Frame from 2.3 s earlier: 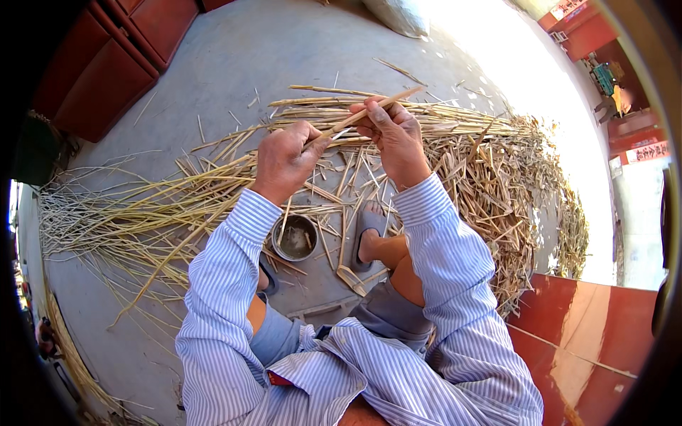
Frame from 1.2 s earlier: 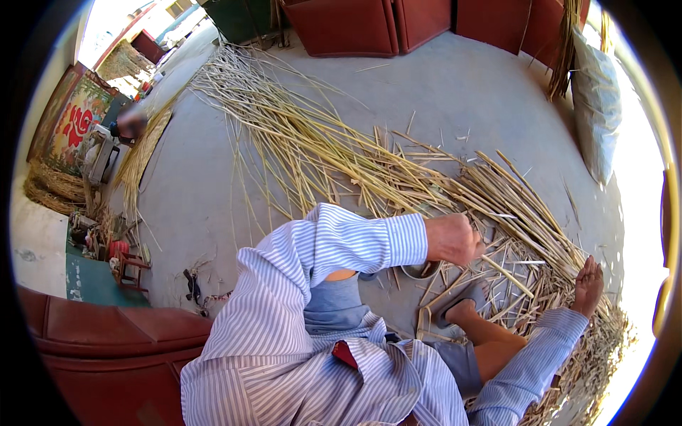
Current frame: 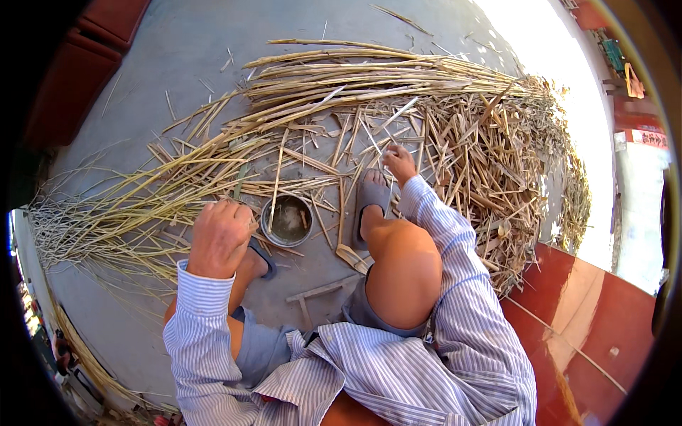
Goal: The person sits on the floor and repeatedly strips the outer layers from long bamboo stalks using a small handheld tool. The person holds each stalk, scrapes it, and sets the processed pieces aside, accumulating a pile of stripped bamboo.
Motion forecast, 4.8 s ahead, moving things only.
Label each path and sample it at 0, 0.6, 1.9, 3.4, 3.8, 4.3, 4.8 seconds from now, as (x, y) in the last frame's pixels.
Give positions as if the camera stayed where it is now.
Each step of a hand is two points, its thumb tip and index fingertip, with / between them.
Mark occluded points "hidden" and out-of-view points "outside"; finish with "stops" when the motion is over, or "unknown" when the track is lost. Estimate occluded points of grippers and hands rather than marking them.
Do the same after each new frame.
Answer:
long bamboo stalk: hidden (370, 108) (401, 167) (404, 208) (371, 207) (326, 212) (333, 230)
left hand: (256, 227)/(248, 219) (255, 247)/(249, 227) (264, 208)/(237, 204) (296, 285)/(277, 288) (136, 324)/(117, 329) (288, 283)/(256, 272) (311, 278)/(281, 278)
right hand: (391, 154)/(393, 148) (361, 108)/(368, 109) (443, 145)/(420, 133) (467, 160)/(455, 154) (520, 143)/(513, 143) (525, 151)/(516, 148) (488, 165)/(470, 163)

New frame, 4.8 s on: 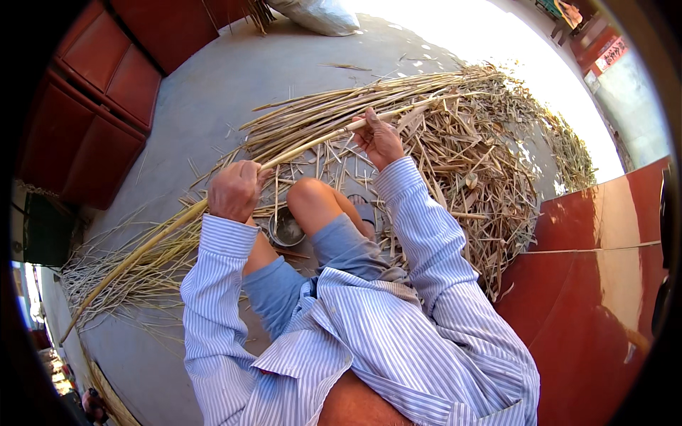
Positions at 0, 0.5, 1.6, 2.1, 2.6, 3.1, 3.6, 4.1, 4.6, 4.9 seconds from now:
long bamboo stalk: (282, 159) (283, 156) (325, 151) (342, 147) (336, 145) (362, 144) (335, 157) (318, 168) (320, 174) (321, 177)
left hand: (268, 173)/(253, 173) (174, 228)/(164, 236) (323, 141)/(315, 144) (339, 149)/(331, 143) (316, 127)/(309, 132) (356, 148)/(339, 148) (313, 171)/(300, 169) (299, 181)/(289, 175) (309, 186)/(298, 186) (301, 195)/(289, 195)
right hand: (375, 109)/(366, 115) (447, 98)/(433, 94) (388, 116)/(382, 120) (396, 117)/(389, 122) (419, 119)/(410, 123) (408, 125)/(399, 128) (437, 118)/(433, 123) (435, 121)/(432, 128) (415, 119)/(407, 116) (420, 115)/(417, 120)

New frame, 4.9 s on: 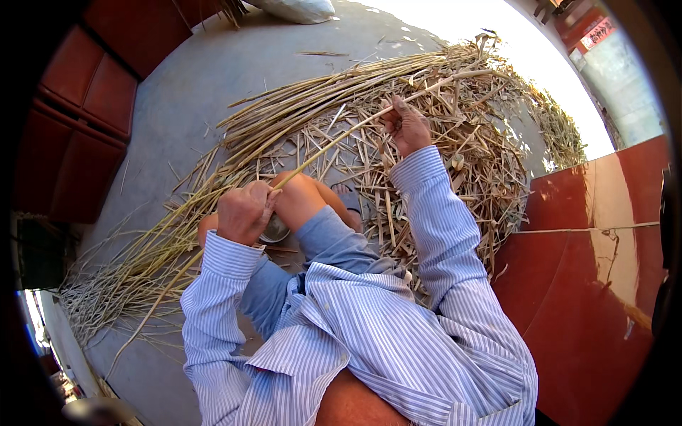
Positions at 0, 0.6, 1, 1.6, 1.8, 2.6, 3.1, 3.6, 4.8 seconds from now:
long bamboo stalk: (296, 171) (296, 175) (290, 185) (305, 190) (308, 190) (311, 204) (315, 194) (319, 175) (359, 157)
left hand: (277, 192)/(265, 194) (231, 233)/(222, 236) (204, 253)/(195, 254) (298, 200)/(287, 200) (303, 197)/(290, 196) (292, 219)/(282, 216) (309, 203)/(303, 197) (296, 191)/(289, 193) (365, 163)/(353, 161)
right hand: (397, 98)/(395, 103) (418, 107)/(409, 107) (435, 103)/(433, 111) (430, 108)/(424, 113) (400, 123)/(392, 122) (446, 122)/(436, 123) (406, 131)/(401, 138) (423, 132)/(414, 121) (428, 129)/(421, 125)

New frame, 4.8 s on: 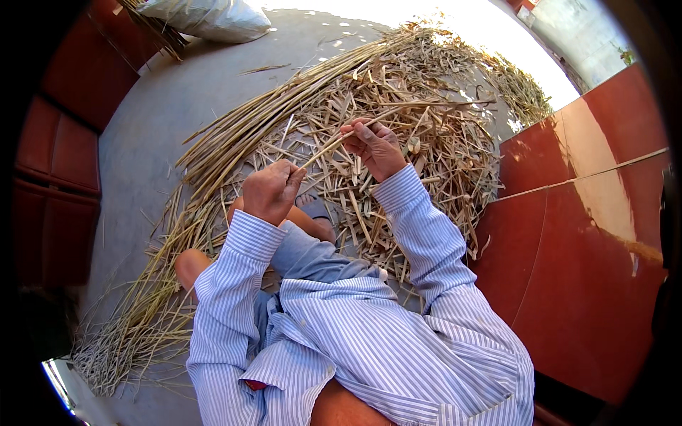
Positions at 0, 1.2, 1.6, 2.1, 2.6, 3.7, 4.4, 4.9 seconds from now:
long bamboo stalk: (298, 170) (275, 189) (269, 197) (271, 211) (264, 197) (228, 251) (197, 280) (169, 297)
left hand: (304, 175)/(293, 176) (284, 187)/(276, 189) (279, 195)/(269, 197) (280, 211)/(273, 214) (258, 206)/(249, 208) (282, 206)/(268, 207) (237, 254)/(234, 245) (179, 280)/(174, 276)
right hand: (363, 124)/(356, 122) (392, 109)/(378, 110) (387, 127)/(386, 129) (430, 143)/(421, 145) (411, 153)/(409, 144) (453, 120)/(467, 108) (391, 127)/(381, 127) (396, 137)/(393, 142)

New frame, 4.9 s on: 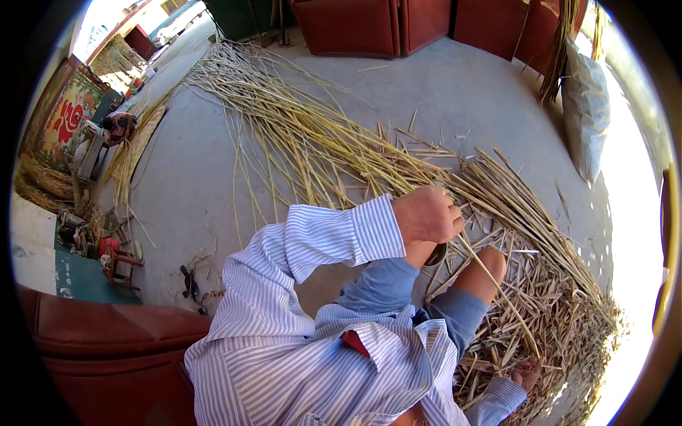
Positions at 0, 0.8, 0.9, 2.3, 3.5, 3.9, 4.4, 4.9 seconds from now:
long bamboo stalk: (396, 195) (371, 151) (371, 151) hidden hidden hidden hidden hidden
long thick bamboo stalk: hidden hidden hidden (520, 222) (556, 252) (556, 266) (558, 260) (538, 269)
left hand: (442, 225)/(446, 220) (448, 228)/(447, 225) (452, 228)/(451, 225) (468, 220)/(477, 207) (518, 231)/(510, 215) (511, 239)/(507, 226) (506, 228)/(502, 217) (475, 232)/(457, 222)
right hand: (544, 358)/(540, 357) (507, 192)/(501, 195) (513, 199)/(508, 200) (531, 224)/(531, 226) (546, 236)/(537, 232) (565, 276)/(557, 269) (547, 292)/(539, 293) (566, 284)/(563, 278)

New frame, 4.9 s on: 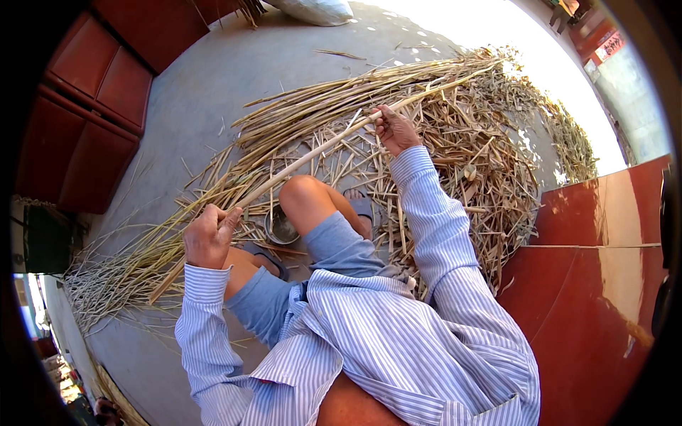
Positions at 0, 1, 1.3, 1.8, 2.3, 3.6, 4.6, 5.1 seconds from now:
long thick bamboo stalk: (332, 142) (283, 163) (289, 168) (272, 166) (273, 173) (279, 169) (301, 169) (301, 152)
left hand: (238, 211)/(223, 223) (224, 209)/(212, 219) (220, 229)/(203, 234) (224, 212)/(204, 209) (220, 222)/(205, 229) (223, 215)/(210, 220) (237, 226)/(225, 239) (234, 205)/(226, 208)
right hand: (385, 106)/(378, 107) (398, 109)/(381, 111) (377, 110)/(370, 114) (341, 113)/(331, 124) (387, 92)/(375, 96) (408, 89)/(400, 92) (360, 118)/(356, 120) (397, 106)/(391, 101)

